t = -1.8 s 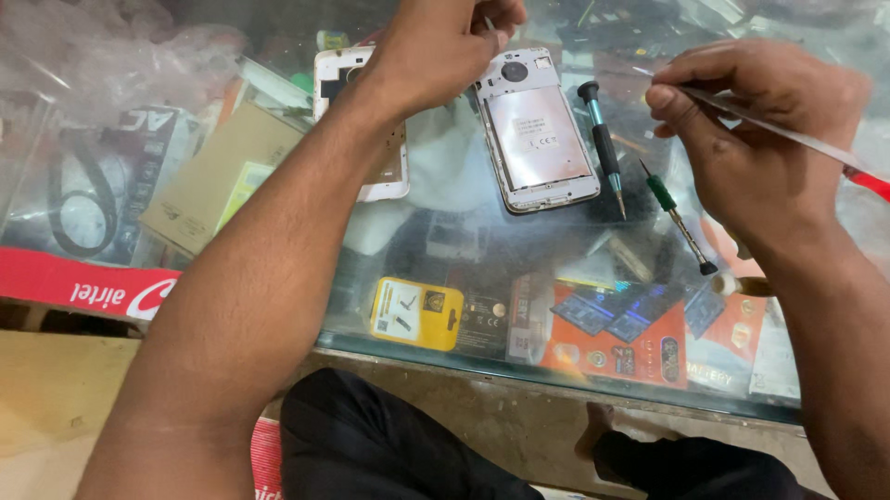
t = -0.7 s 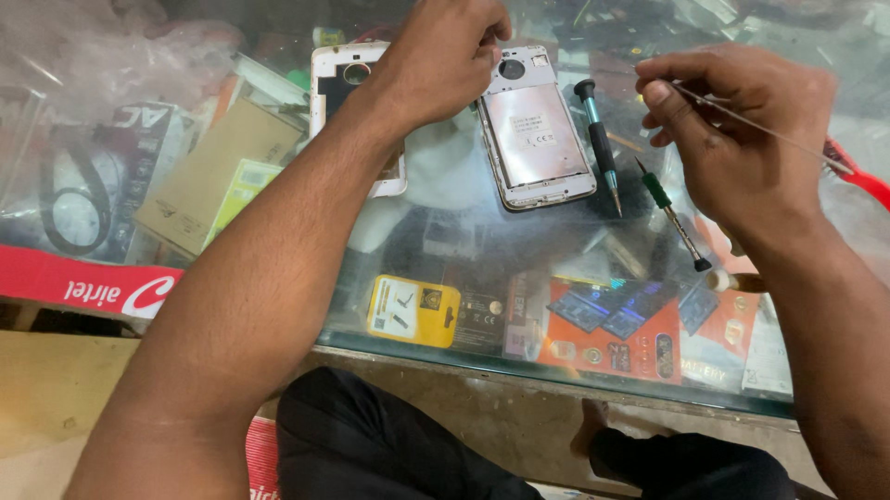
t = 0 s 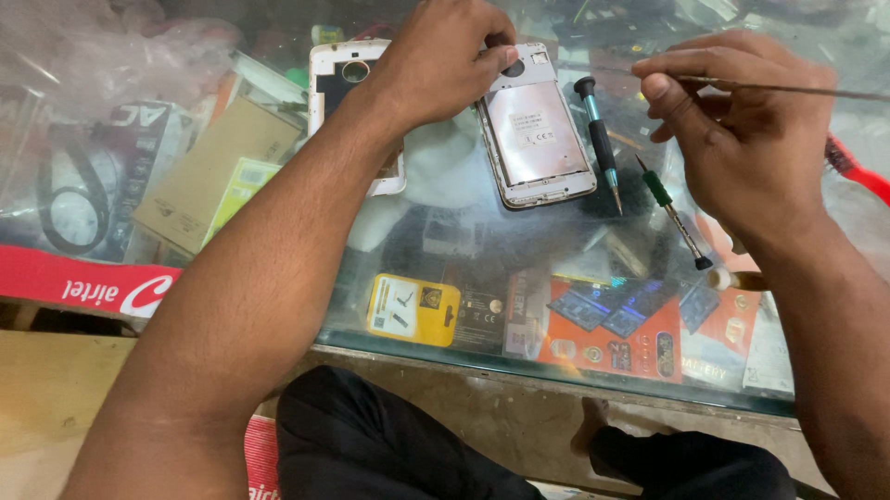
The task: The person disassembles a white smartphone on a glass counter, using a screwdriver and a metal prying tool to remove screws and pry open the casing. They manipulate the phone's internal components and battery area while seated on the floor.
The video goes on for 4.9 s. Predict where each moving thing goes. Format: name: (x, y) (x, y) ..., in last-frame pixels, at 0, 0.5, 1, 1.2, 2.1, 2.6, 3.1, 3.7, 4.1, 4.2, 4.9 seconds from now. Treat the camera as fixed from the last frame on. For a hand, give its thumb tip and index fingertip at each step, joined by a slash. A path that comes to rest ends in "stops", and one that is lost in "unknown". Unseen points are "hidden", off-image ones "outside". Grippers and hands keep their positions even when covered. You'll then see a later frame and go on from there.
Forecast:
white smartphone without back cover: (531, 126) (533, 126) (529, 142) stops
flat metal prying tool: (744, 86) (709, 58) (671, 80) (661, 83) (652, 85) (641, 77) (632, 81) (652, 83) stops
left hand: (533, 43)/(528, 34) (549, 79)/(544, 39) (538, 159)/(553, 71) (538, 161)/(553, 72) (540, 160)/(556, 71) (537, 157)/(552, 72) (538, 160)/(553, 72) (537, 161)/(555, 73) stops
right hand: (649, 81)/(645, 71) (640, 89)/(673, 58) (605, 131)/(616, 128) (598, 138)/(610, 134) (598, 136)/(622, 92) (596, 127)/outside (601, 124)/(703, 4) (607, 121)/(721, 31) (620, 110)/(726, 10) (616, 106)/(721, 9) (632, 106)/(707, 10)

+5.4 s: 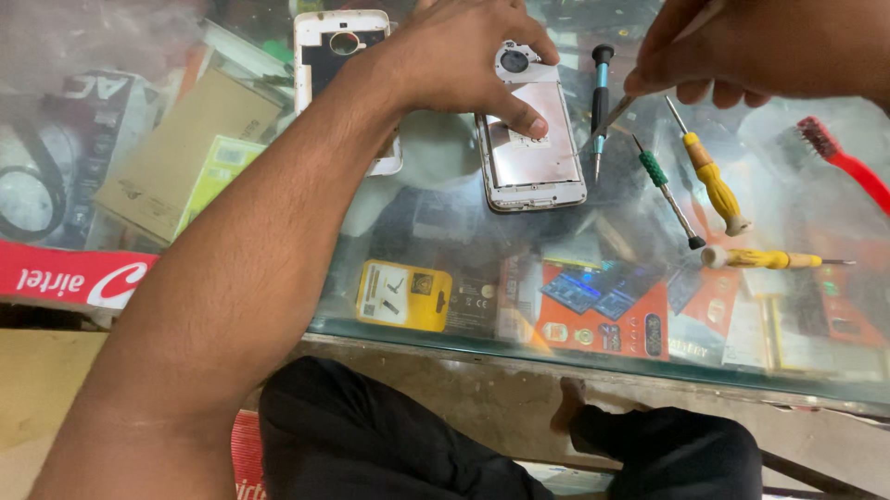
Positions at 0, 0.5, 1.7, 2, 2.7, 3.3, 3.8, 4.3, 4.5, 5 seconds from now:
white smartphone without back cover: (528, 128) (531, 125) (530, 123) (524, 131) (519, 153) stops
flat metal prying tool: (629, 97) (613, 129) (733, 158) (787, 171) (771, 176) (771, 171) (779, 180) (781, 183) (791, 215) (786, 213)
right hand: (632, 85)/(661, 83) (623, 126)/(668, 132) (681, 125)/(691, 130) (788, 192)/(788, 148) (774, 208)/(749, 192) (738, 150)/(738, 145) (732, 123)/(733, 126) (739, 119)/(741, 118) (761, 119)/(751, 118) (773, 125)/(755, 122)

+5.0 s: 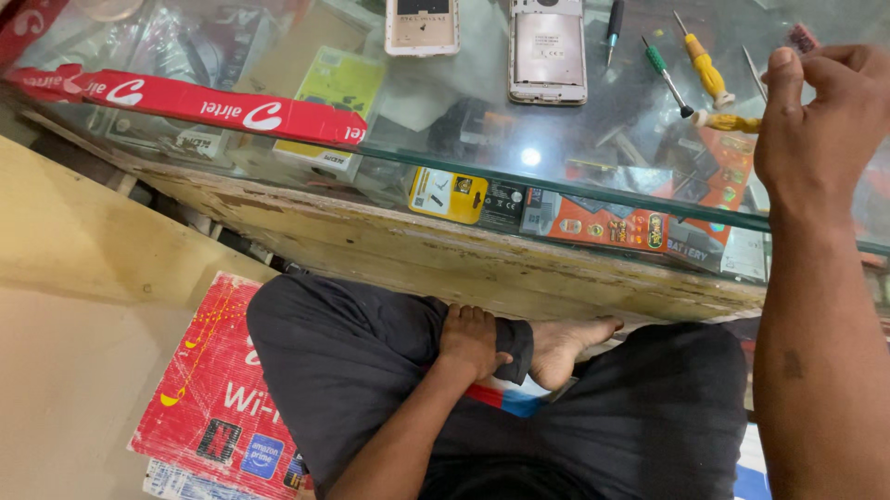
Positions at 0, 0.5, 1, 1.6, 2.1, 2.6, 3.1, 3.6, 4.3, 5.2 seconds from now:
white smartphone without back cover: (548, 44) (548, 44) (548, 44) (548, 115) (539, 129) (550, 128) (558, 121) (552, 75) stops
green-grip screwdriver: (665, 75) (665, 75) (665, 75) (665, 75) (665, 75) (665, 75) (658, 23) outside (647, 25) outside
left hand: (518, 357)/(486, 309) (506, 392)/(492, 359) (492, 184)/(492, 176) (570, 56)/(574, 37) (553, 76)/(562, 52) (558, 72)/(563, 54) (560, 63)/(573, 50) (626, 82)/(626, 69) (626, 73)/(625, 65) (630, 75)/(627, 72)
right hand: (782, 57)/(768, 60) (787, 85)/(779, 87) (783, 141)/(783, 148) (706, 26)/(696, 24) (730, 53)/(719, 52) (682, 168)/(704, 148) (674, 90)/(666, 79) (663, 93)/(652, 81) (676, 93)/(632, 128) (661, 107)/(639, 93)

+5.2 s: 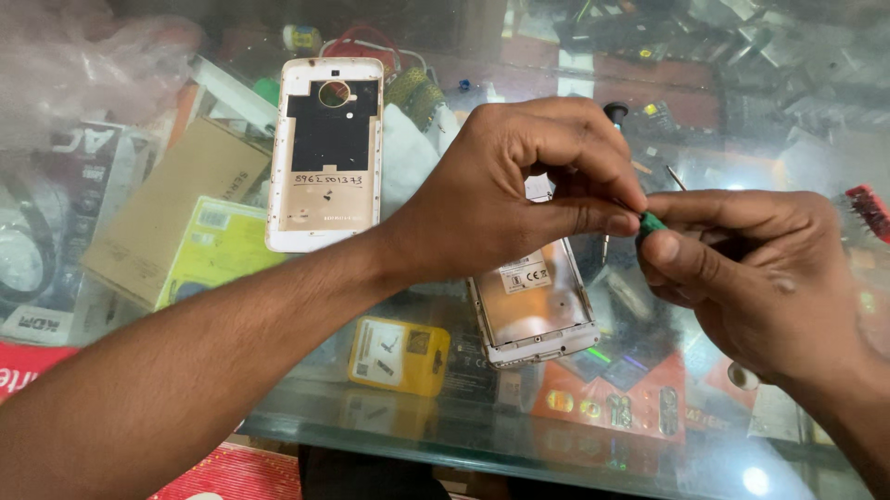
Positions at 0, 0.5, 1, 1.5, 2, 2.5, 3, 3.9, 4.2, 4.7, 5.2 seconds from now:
white smartphone without back cover: (526, 269) (526, 269) (526, 269) (526, 269) (526, 269) (526, 269) (526, 269) (520, 292) (508, 281) (488, 333) (480, 340)
green-grip screwdriver: (656, 233) (663, 252) (669, 256) (679, 212) (681, 197) (690, 185) (712, 178) (589, 419) (611, 419) (602, 398) (593, 385)
left hand: (628, 232)/(623, 223) (634, 263)/(637, 251) (644, 272)/(643, 258) (633, 214)/(628, 204) (596, 165)/(591, 168) (560, 90)/(523, 110) (550, 107)/(489, 125) (526, 168)/(490, 126) (484, 275)/(502, 200) (384, 287)/(525, 268) (381, 300)/(530, 265)
right hand: (664, 239)/(634, 209) (670, 255)/(662, 262) (693, 262)/(686, 277) (668, 217)/(681, 203) (672, 201)/(703, 188) (680, 192)/(699, 167) (732, 190)/(721, 165) (587, 388)/(595, 369) (613, 392)/(616, 363) (606, 380)/(605, 346) (597, 364)/(592, 336)

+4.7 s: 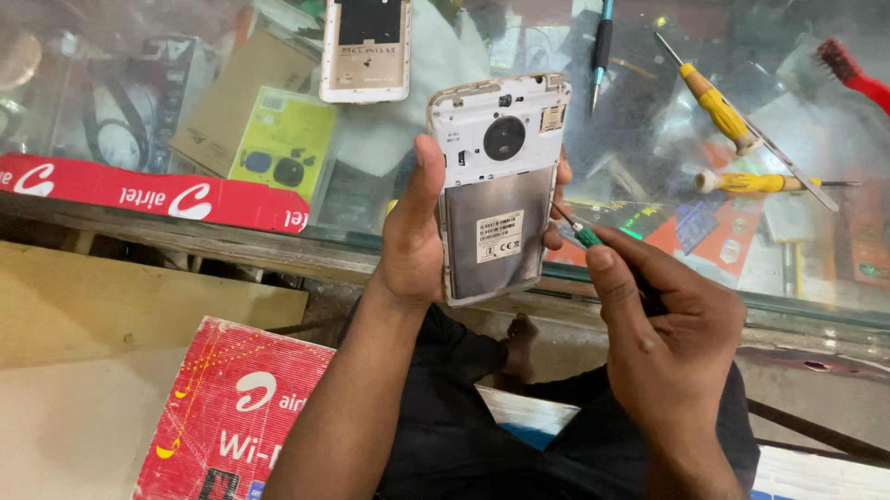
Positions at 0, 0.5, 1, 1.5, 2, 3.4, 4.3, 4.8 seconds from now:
white smartphone without back cover: (498, 187) (491, 190) (494, 195) (500, 196) (513, 205) (518, 222) (506, 218) (515, 193)
green-grip screwdriver: (595, 244) (585, 229) (581, 232) (580, 230) (585, 229) (580, 240) (559, 235) (618, 239)
left hand: (412, 147)/(532, 146) (409, 148)/(536, 142) (413, 167)/(539, 147) (417, 165)/(540, 154) (457, 181)/(550, 168) (504, 187)/(564, 160) (495, 173)/(558, 187) (473, 130)/(557, 136)
right hand: (605, 254)/(607, 231) (596, 238)/(595, 221) (599, 236)/(589, 227) (599, 233)/(586, 230) (600, 216)/(583, 254) (593, 236)/(580, 296) (588, 253)/(588, 230) (616, 239)/(616, 209)

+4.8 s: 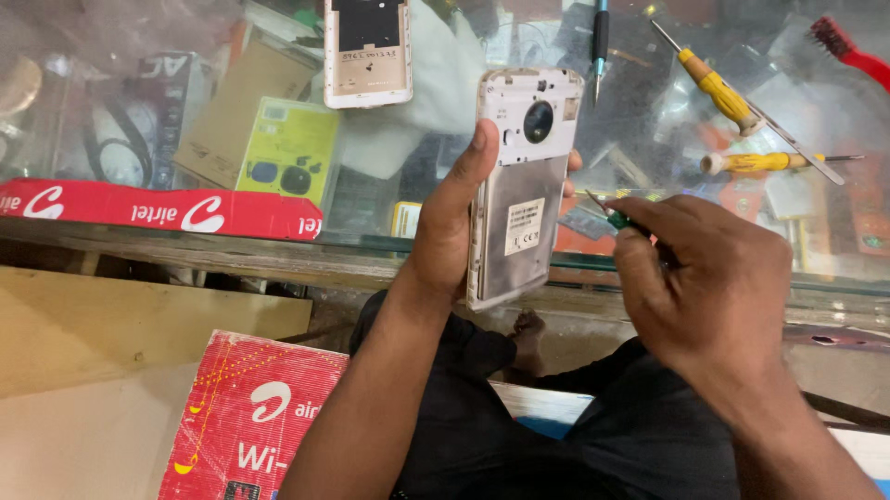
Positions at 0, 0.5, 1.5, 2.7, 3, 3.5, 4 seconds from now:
white smartphone without back cover: (523, 187) (504, 176) (502, 141) (522, 143) (523, 147) (552, 178) (557, 185)
green-grip screwdriver: (627, 226) (628, 133) (637, 117) (652, 131) stops
black and blue screwdriver: (601, 36) (601, 36) (601, 36) outside (617, 231) (587, 278) (591, 271)
left hand: (477, 128)/(558, 129) (425, 103)/(533, 103) (421, 69)/(523, 68) (459, 83)/(553, 85) (458, 93)/(559, 103) (537, 137)/(594, 157) (549, 136)/(598, 178)
right hand: (623, 227)/(621, 198) (623, 167)/(623, 162) (636, 165)/(622, 142) (661, 15)/outside (638, 244)/(620, 189) (605, 277)/(575, 236) (619, 280)/(588, 243)

